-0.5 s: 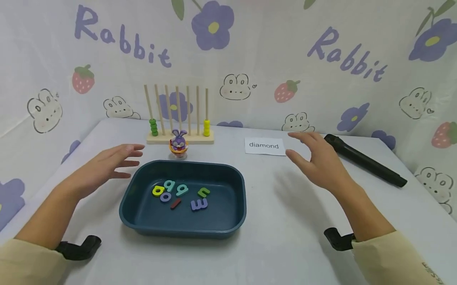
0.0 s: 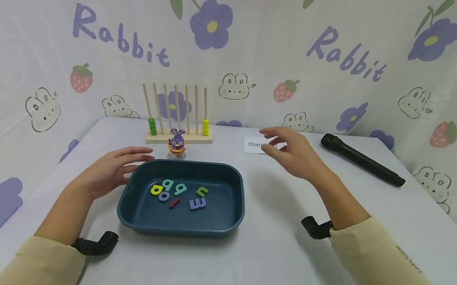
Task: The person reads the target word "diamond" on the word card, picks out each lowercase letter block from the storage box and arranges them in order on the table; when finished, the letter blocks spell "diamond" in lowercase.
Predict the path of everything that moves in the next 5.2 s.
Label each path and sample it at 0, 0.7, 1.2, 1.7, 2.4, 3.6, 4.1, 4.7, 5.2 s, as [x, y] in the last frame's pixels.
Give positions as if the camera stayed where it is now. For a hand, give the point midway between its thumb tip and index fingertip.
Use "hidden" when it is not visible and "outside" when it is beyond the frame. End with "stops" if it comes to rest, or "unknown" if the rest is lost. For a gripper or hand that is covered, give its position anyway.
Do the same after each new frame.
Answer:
teal letter d block: [180, 189] [180, 189] [180, 189] [180, 189] [177, 193] [194, 153] [240, 146] [258, 160] [256, 179]
left hand: [158, 152] [161, 162] stops
right hand: [263, 140] [223, 140] [193, 155] [182, 180] [185, 194] [200, 152] [241, 143] [259, 161] [258, 178]

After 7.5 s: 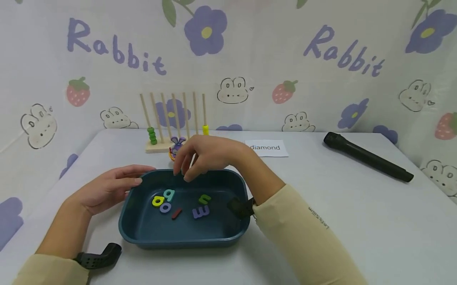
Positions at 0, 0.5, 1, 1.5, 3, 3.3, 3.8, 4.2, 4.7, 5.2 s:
red letter i block: [176, 214] [176, 214] [176, 214] [176, 210] [242, 169] [258, 167] [268, 183] [268, 189] stops
right hand: [189, 173] [183, 191] [187, 204] [188, 205] [243, 163] [258, 162] [268, 177] [268, 181] stops

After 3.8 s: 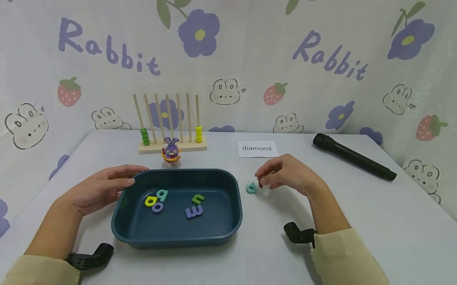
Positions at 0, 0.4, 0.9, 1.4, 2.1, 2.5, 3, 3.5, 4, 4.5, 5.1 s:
yellow letter a block: [151, 201] [151, 201] [151, 201] [151, 201] [151, 201] [151, 201] [151, 201] [151, 201] [151, 201] [154, 194] [152, 190]
right hand: [260, 176] [260, 180] [259, 181] [260, 184] [257, 167] [236, 159] [194, 162] [167, 183] [157, 189] [160, 189] [159, 185]

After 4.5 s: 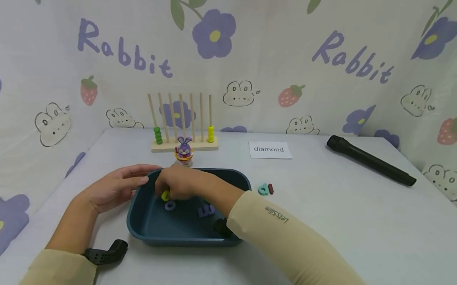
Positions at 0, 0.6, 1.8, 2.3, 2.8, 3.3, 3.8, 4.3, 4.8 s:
yellow letter a block: [166, 196] [165, 192] [198, 157] [220, 147] [254, 153] [275, 173] [282, 186] stops
right hand: [173, 192] [172, 189] [204, 153] [225, 148] [258, 155] [276, 173] [283, 184] stops

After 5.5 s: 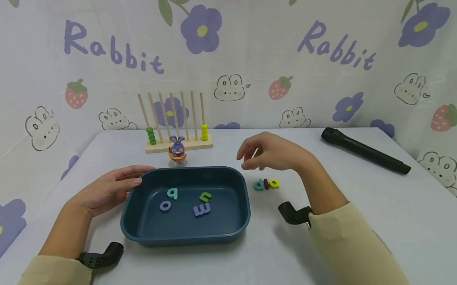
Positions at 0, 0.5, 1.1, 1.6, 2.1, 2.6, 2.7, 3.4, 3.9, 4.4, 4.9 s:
purple letter m block: [202, 209] [202, 209] [202, 209] [200, 209] [195, 202] [201, 185] [203, 182] [223, 174] [240, 169] [263, 163] [282, 171]
right hand: [244, 162] [210, 168] [196, 190] [201, 205] [192, 198] [199, 181] [201, 178] [223, 169] [241, 163] [261, 163] [280, 172]

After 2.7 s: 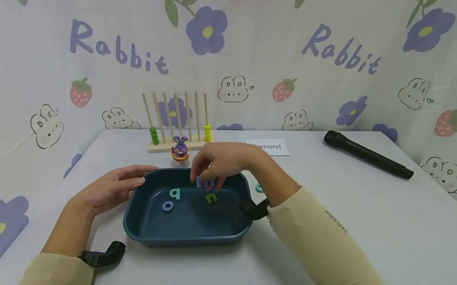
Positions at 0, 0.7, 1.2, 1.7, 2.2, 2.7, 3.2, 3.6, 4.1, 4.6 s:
purple letter m block: [206, 183] [226, 175] [243, 171] [267, 165] [285, 173] [293, 172] [292, 180] [289, 185] stops
right hand: [204, 179] [226, 170] [245, 164] [264, 165] [283, 173] [289, 172] [288, 178] [286, 182] stops

